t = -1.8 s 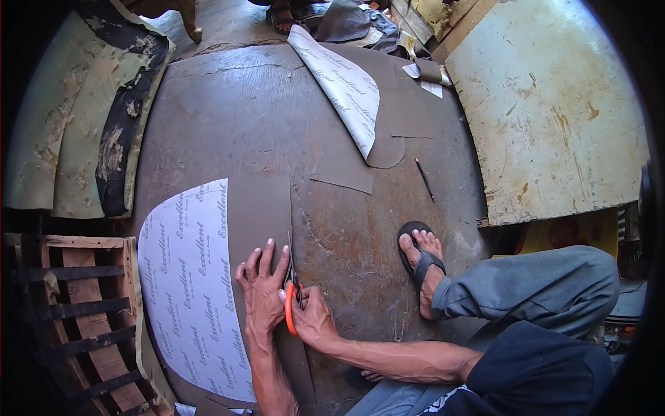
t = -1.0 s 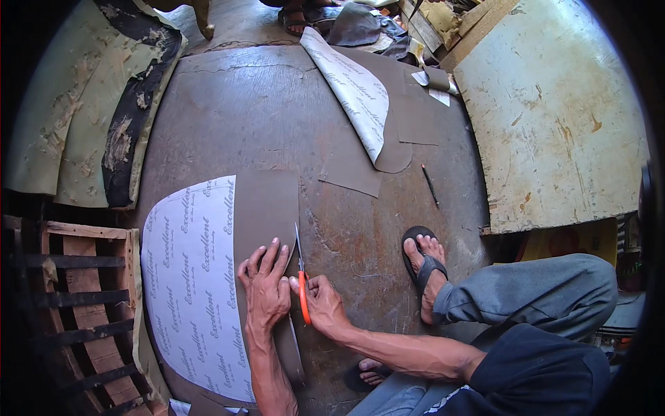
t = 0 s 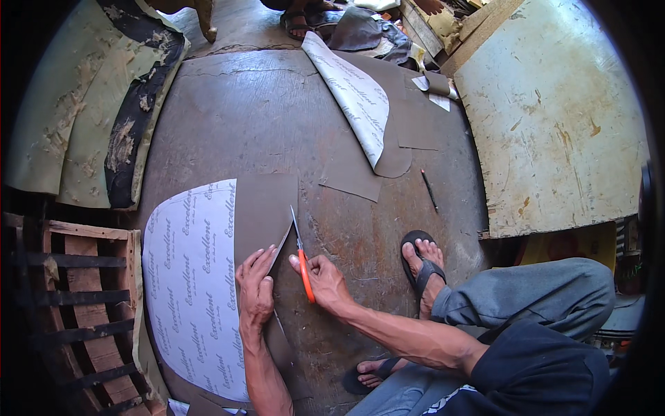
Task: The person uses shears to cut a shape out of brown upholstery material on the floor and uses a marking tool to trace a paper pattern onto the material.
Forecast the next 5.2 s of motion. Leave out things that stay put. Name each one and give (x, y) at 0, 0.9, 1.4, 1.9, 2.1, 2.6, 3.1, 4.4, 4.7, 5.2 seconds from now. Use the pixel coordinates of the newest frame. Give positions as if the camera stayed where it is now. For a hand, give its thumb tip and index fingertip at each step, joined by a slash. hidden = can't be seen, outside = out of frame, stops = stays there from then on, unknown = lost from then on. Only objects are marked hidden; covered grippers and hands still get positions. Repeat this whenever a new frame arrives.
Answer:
orange-handled shears: (301, 255) (298, 242) (304, 228) (304, 225) (300, 228) (299, 231) (309, 225) (302, 191) (300, 184) (296, 175)
large brown upholstery sheet with white printed backing: (229, 286) (220, 273) (225, 281) (222, 282) (223, 282) (225, 283) (224, 285) (222, 279) stops
left hand: (268, 280)/(274, 250) (263, 279)/(269, 253) (256, 277)/(260, 247) (252, 277)/(260, 258) (265, 280)/(272, 254) (269, 281)/(274, 253) (270, 282)/(276, 254) (266, 285)/(272, 257) stops
right hand: (293, 256)/(309, 272) (291, 240)/(307, 257) (295, 227)/(311, 247) (295, 226)/(313, 242) (292, 229)/(311, 244) (292, 233)/(311, 248) (299, 223)/(318, 238) (299, 195)/(323, 204) (298, 189)/(318, 193) (294, 182)/(315, 180)

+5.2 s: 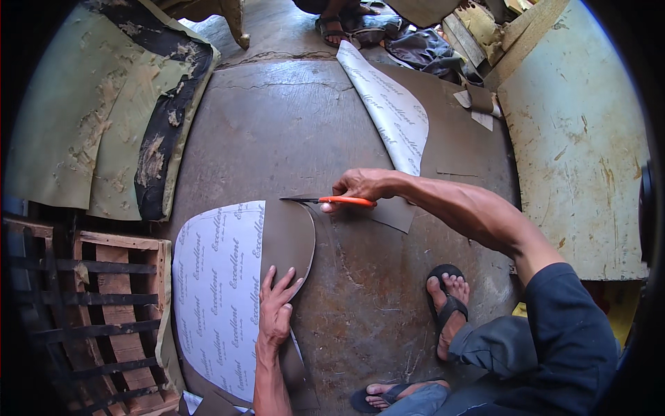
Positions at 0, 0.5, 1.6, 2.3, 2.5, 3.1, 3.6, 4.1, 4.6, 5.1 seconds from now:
orange-handled shears: (327, 200) (318, 198) (370, 153) (410, 227) (415, 229) (438, 259) (417, 307) (422, 264) (460, 242) (460, 242)
large brown upholstery sheet with white printed backing: (246, 296) (245, 297) (247, 302) (247, 257) (263, 259) (278, 272) (278, 272) (278, 270) (283, 259) (268, 283)
left hand: (290, 306)/(300, 280) (290, 307)/(301, 280) (288, 303)/(300, 278) (297, 237)/(288, 217) (305, 192)/(292, 178) (384, 349)/(391, 342) (383, 328)/(395, 321) (377, 336)/(381, 337) (348, 345)/(351, 330) (292, 391)/(278, 385)
right hand: (324, 209)/(348, 204) (316, 206)/(338, 199) (353, 156)/(378, 171) (392, 239)/(403, 227) (404, 239)/(413, 223) (435, 257)/(438, 226) (413, 306)/(421, 274) (423, 261)/(424, 232) (393, 261)/(381, 260) (337, 268)/(313, 273)

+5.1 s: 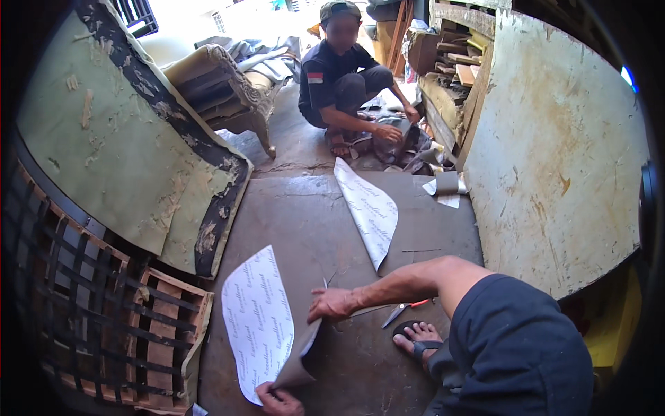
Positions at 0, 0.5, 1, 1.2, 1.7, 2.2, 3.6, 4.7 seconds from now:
large brown upholstery sheet with white printed backing: (275, 322) (217, 385) (275, 363) (275, 366) (280, 372) (278, 373) (278, 361) (280, 364)
rectangular brown upholstery scrap: (360, 283) (360, 283) (360, 283) (364, 294) (388, 201) (400, 178) stops
left hand: (277, 391)/(268, 385) (134, 335)/(133, 323) (324, 383)/(310, 370) (365, 409)/(341, 401) outside outside outside outside
right hand: (325, 319)/(308, 321) (289, 404)/(282, 400) (338, 306)/(319, 298) (349, 295)/(323, 291) (380, 196)/(379, 188) (301, 322)/(314, 319) (352, 259)/(355, 249) (314, 286)/(318, 281)

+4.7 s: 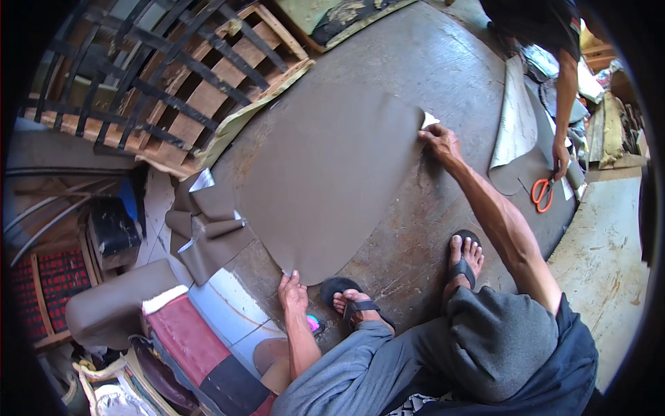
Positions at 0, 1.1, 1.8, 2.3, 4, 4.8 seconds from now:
black marking pencil: hidden (518, 235) (518, 235) (518, 235) (462, 202) (395, 209)
left hand: (296, 268)/(292, 261) (288, 272)/(285, 264) (286, 272)/(284, 265) (289, 272)/(286, 270) (294, 270)/(288, 269) (373, 216)/(370, 213)
right hand: (421, 130)/(425, 130) (414, 132)/(417, 131) (415, 130)/(418, 132) (416, 132)/(420, 133) (477, 214)/(475, 203) (393, 215)/(387, 209)

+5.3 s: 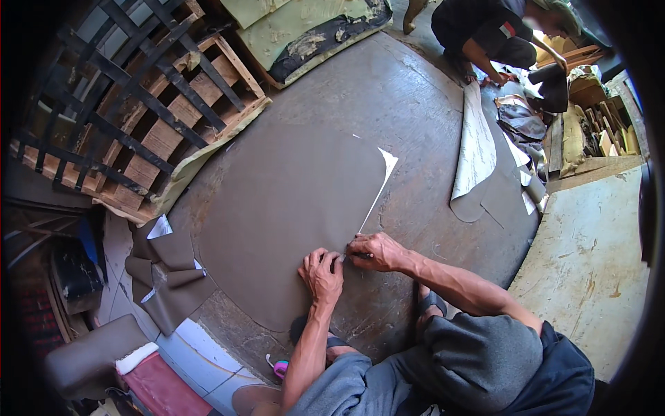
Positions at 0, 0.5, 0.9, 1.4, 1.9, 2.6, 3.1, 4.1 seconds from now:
black marking pencil: (359, 254) (360, 256) (358, 256) (356, 254) (357, 255) (433, 241) stops
left hand: (338, 258)/(336, 254) (339, 258)/(336, 254) (339, 257)/(336, 253) (337, 257)/(334, 253) (338, 258)/(334, 253) (264, 325)/(253, 324) (256, 320)/(254, 322) (253, 317)/(250, 315)
right hand: (355, 257)/(351, 251) (355, 257)/(353, 252) (353, 255)/(351, 251) (354, 256)/(350, 252) (357, 257)/(353, 251) (407, 185)/(406, 176) (375, 156)/(382, 145) (372, 165)/(380, 152)

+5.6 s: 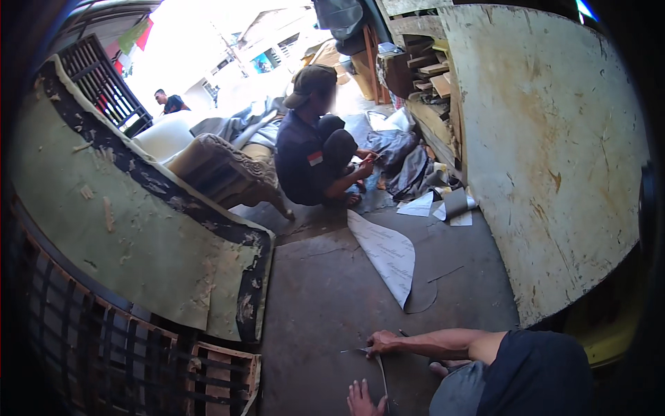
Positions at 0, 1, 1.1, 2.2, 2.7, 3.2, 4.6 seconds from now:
large brown upholstery sheet with white printed backing: (327, 383) (329, 411) stops
left hand: (385, 396)/(365, 380) (385, 380)/(367, 366) (387, 381)/(372, 366) (388, 378)/(380, 361) (388, 377)/(380, 359) (389, 377)/(380, 359) (390, 381)/(383, 366)
right hand: (368, 354)/(368, 345) (367, 347)/(369, 344) (377, 341)/(378, 338) (371, 341)/(368, 340) (371, 344)/(370, 341) (375, 344)/(373, 341) (384, 352)/(383, 348)

